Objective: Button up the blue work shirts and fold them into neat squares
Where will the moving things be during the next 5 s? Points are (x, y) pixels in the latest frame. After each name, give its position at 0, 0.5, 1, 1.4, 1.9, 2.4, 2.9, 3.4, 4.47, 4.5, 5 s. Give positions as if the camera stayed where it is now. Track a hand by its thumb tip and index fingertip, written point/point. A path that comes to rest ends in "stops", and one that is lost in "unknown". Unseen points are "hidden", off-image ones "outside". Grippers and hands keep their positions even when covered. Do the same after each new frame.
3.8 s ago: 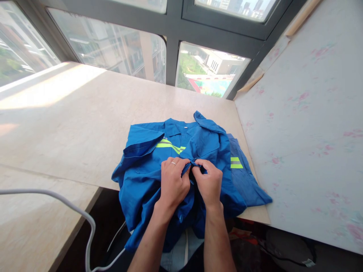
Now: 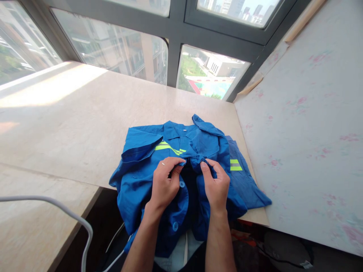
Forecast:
left hand: (179, 165)/(185, 163) (177, 172)/(183, 170) (183, 162)/(180, 154) (177, 161)/(181, 153) (177, 162)/(178, 148) (176, 164)/(181, 151) (177, 163)/(179, 150) (177, 163)/(180, 150) (188, 166)/(187, 159) (188, 166)/(187, 159) (181, 162)/(184, 162)
right hand: (204, 163)/(202, 161) (196, 172)/(194, 171) (199, 176)/(198, 179) (201, 170)/(202, 176) (181, 157)/(179, 151) (187, 156)/(183, 154) (191, 154)/(186, 154) (189, 159)/(183, 155) (193, 159)/(187, 157) (193, 159)/(187, 157) (191, 161)/(187, 162)

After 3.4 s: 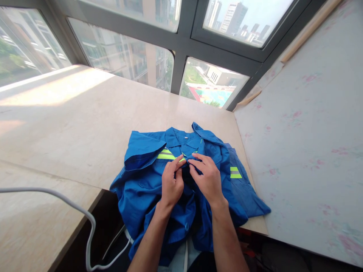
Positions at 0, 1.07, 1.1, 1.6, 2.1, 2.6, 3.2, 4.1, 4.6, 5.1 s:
left hand: (180, 168)/(184, 156) (190, 172)/(190, 165) (191, 172)/(190, 164) (185, 167)/(188, 167) (182, 167)/(184, 167) (187, 169)/(192, 164) (183, 167)/(189, 167) (181, 171)/(175, 164) (174, 166)/(176, 166) (177, 165)/(180, 165)
right hand: (193, 164)/(186, 160) (196, 164)/(190, 162) (196, 164)/(190, 162) (194, 166)/(190, 168) (193, 169)/(190, 172) (195, 166)/(191, 170) (191, 171)/(189, 167) (205, 169)/(194, 164) (180, 164)/(176, 165) (181, 167)/(178, 151)

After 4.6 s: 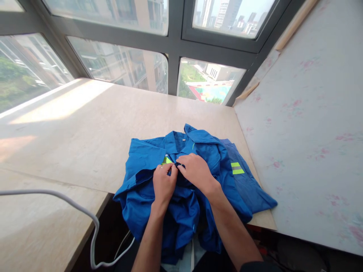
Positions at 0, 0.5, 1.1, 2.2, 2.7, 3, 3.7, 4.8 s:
left hand: (174, 166)/(177, 166) (176, 165)/(178, 165) (182, 168)/(182, 168) (180, 166)/(184, 168) (183, 167)/(179, 172) (179, 169)/(177, 172) (177, 165)/(175, 168) (152, 160)/(152, 157)
right hand: (180, 164)/(176, 165) (180, 167)/(176, 151) (191, 160)/(181, 156) (191, 159)/(185, 159) (186, 160)/(181, 159) (185, 161)/(179, 161) (183, 162)/(177, 161) (191, 157)/(186, 157)

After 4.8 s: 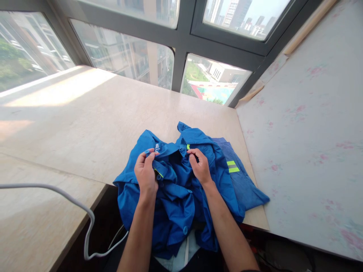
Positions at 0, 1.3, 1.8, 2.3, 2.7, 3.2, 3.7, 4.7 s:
bright blue work shirt with neon stripes: (178, 187) (167, 176) (39, 86) (47, 65) (90, 130) stops
periwinkle blue work shirt with neon stripes: (239, 177) (239, 177) (239, 177) (239, 177) (239, 177) (212, 171) (216, 158) (197, 153)
left hand: (153, 154)/(154, 151) (86, 133)/(83, 134) unknown
right hand: (191, 154)/(187, 153) (215, 149)/(210, 148) outside (143, 82)/(151, 80) (186, 152)/(187, 152) (240, 184)/(244, 177) (239, 168)/(235, 167) (230, 175)/(235, 169)

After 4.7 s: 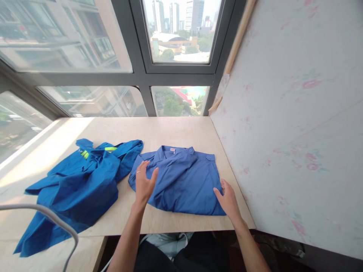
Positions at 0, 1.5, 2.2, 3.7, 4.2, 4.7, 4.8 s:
periwinkle blue work shirt with neon stripes: (179, 180) (179, 172) (172, 182) (168, 160) (172, 162) (174, 165) (174, 166)
left hand: (155, 169)/(149, 162) (142, 205)/(144, 201) (173, 186)/(169, 170) (164, 168)/(165, 162) (174, 204)/(176, 194) (175, 208)/(176, 200) (175, 207)/(178, 200)
right hand: (215, 187)/(219, 179) (236, 192)/(236, 193) (202, 187)/(202, 171) (182, 164)/(182, 154) (204, 195)/(201, 188) (188, 209)/(185, 197) (181, 211)/(177, 199)

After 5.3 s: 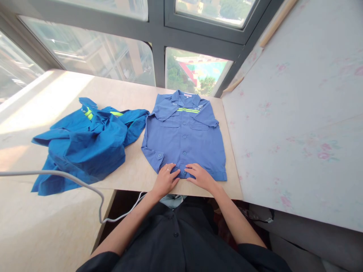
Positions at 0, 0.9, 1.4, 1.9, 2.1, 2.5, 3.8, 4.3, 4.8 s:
left hand: (177, 178)/(180, 172) (184, 174)/(186, 169) (182, 171)/(186, 169) (179, 170)/(185, 169) (181, 168)/(186, 170) (186, 172)/(184, 172) stops
right hand: (187, 179)/(183, 172) (189, 172)/(187, 169) stops

